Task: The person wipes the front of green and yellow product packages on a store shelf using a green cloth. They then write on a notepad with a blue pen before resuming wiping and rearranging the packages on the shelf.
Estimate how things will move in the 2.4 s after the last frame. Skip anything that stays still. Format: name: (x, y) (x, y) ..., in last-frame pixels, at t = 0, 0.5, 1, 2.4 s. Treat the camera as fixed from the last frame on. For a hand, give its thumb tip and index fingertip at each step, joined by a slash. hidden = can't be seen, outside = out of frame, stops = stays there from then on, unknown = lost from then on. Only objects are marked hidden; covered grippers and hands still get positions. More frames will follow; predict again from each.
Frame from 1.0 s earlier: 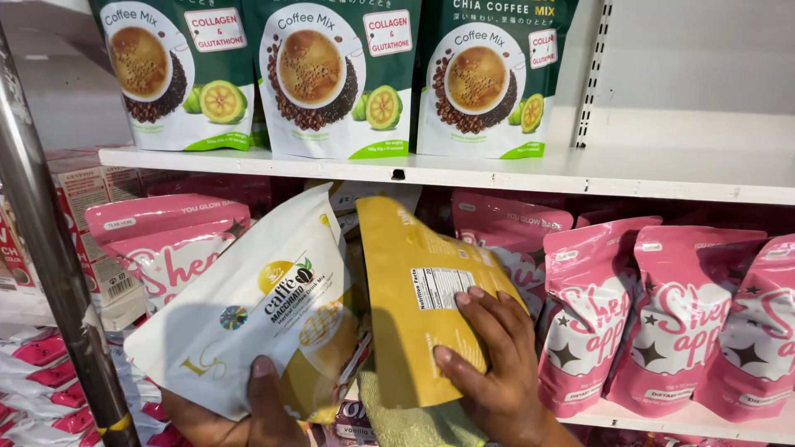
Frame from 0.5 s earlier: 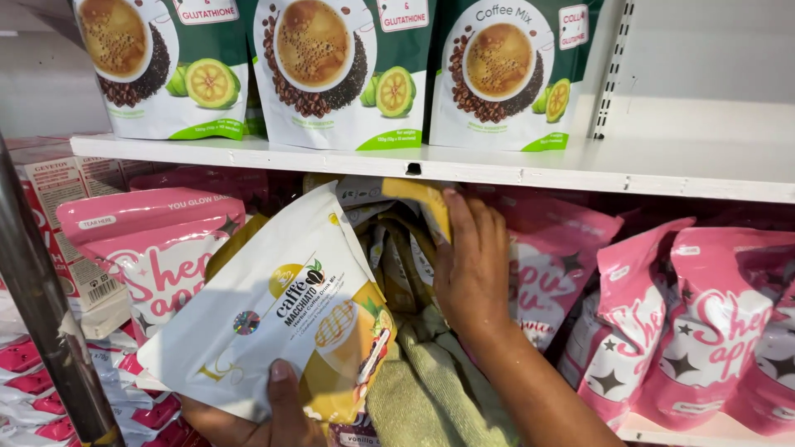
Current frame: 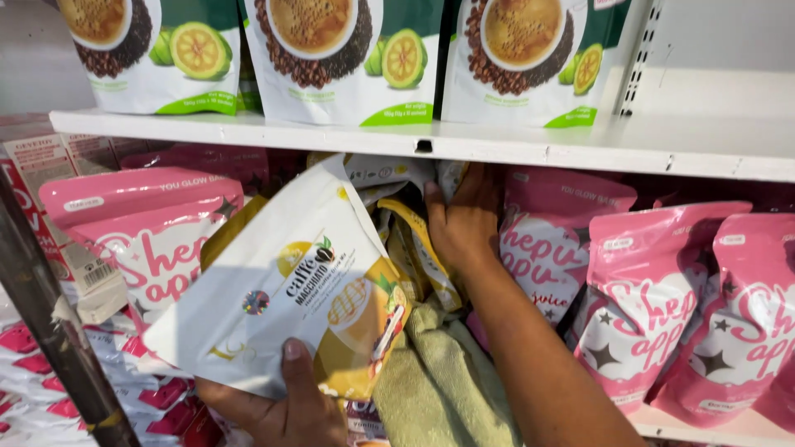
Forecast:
yellow and white coffee pouch: (450, 180) (443, 196) (442, 201) (464, 212)
white and yellow caffe macchiato pouch: (286, 294) (177, 314) (167, 325) (324, 209)
green cloth: (441, 387) (441, 387) (441, 387) (410, 390)
left hand: (293, 343)/(205, 335) (176, 386)/(61, 352) (143, 385)/(83, 345) (343, 267)/(347, 206)
right hand: (431, 191)/(480, 154) (443, 216)/(467, 173) (439, 220)/(453, 173) (418, 342)/(422, 307)

